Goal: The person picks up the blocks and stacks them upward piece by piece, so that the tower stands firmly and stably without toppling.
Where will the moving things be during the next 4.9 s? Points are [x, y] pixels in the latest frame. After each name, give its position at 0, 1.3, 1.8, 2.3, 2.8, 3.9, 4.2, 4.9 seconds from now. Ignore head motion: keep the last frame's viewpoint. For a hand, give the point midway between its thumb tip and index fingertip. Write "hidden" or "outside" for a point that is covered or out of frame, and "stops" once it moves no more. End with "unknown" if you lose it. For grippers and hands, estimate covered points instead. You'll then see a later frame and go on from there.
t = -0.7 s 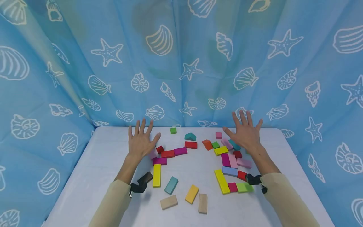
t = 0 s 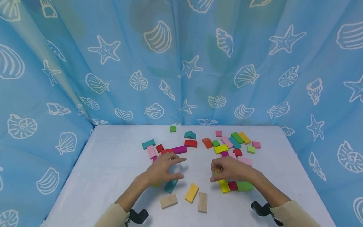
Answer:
orange-yellow rectangular block: [192, 193] [189, 191] [190, 174] [190, 165] stops
plain wooden block: [202, 202] [200, 205] [198, 178] [196, 164] stops
left hand: [187, 166] [193, 186] [192, 171] [192, 161] [192, 159] [192, 159] [189, 156] [171, 150]
right hand: [213, 174] [202, 197] [199, 174] [198, 159] [198, 158] [198, 159] [201, 157] [227, 158]

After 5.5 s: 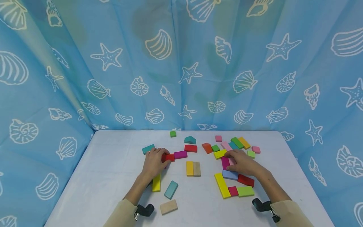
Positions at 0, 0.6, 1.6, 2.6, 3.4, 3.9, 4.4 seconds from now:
red rectangular block: [168, 158] [170, 153] [182, 167] [183, 168] stops
magenta rectangular block: [226, 163] [226, 163] [204, 167] stops
left hand: [173, 156] [175, 150] [185, 161] [187, 162] stops
right hand: [226, 161] [226, 161] [205, 161] [204, 163] [204, 161] [204, 162] [201, 149]

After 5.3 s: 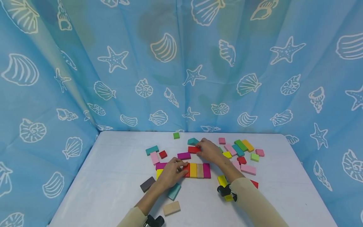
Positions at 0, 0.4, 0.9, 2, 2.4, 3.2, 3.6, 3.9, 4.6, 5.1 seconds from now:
red rectangular block: [194, 150] [197, 150] [192, 158] stops
magenta rectangular block: [184, 156] [184, 156] [184, 156] [184, 156] [184, 156] [183, 154] [185, 151] [198, 152] [203, 160] [203, 161]
right hand: [199, 150] [202, 151] [196, 158] [195, 159] [195, 158] [190, 151] [192, 150] [204, 151] [208, 158] [208, 159]

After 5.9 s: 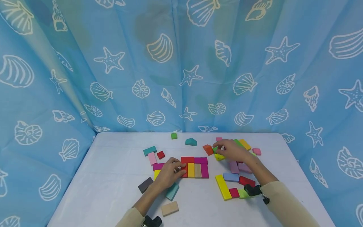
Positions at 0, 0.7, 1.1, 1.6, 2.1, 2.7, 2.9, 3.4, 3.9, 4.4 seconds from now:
pink rectangular block: [234, 167] [231, 164] [225, 162] [195, 178] [189, 181] stops
right hand: [216, 149] [233, 168] [226, 163] [198, 178] [192, 181] [190, 180] [190, 180] [207, 171] [242, 168] [244, 169]

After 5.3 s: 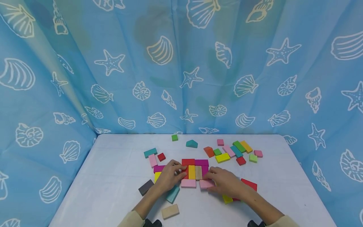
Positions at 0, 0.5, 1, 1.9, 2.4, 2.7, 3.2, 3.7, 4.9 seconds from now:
short yellow rectangular block: [222, 158] [222, 158] [222, 158] [220, 158] [224, 164] [218, 165] [195, 169] [190, 170] [189, 171]
right hand: [207, 183] [205, 184] [203, 184] [222, 155] [225, 163] [217, 161] [197, 163] [192, 164] [192, 164]

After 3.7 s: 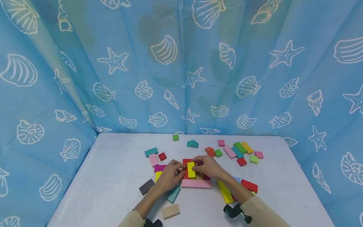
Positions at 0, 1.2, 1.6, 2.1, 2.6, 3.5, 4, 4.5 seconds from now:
pink rectangular block: [230, 152] [230, 152] [230, 152] [230, 152] [228, 152] [227, 152] [217, 154] [208, 167]
right hand: [193, 164] [193, 165] [193, 164] [193, 164] [216, 157] [228, 153] [216, 151] [208, 161]

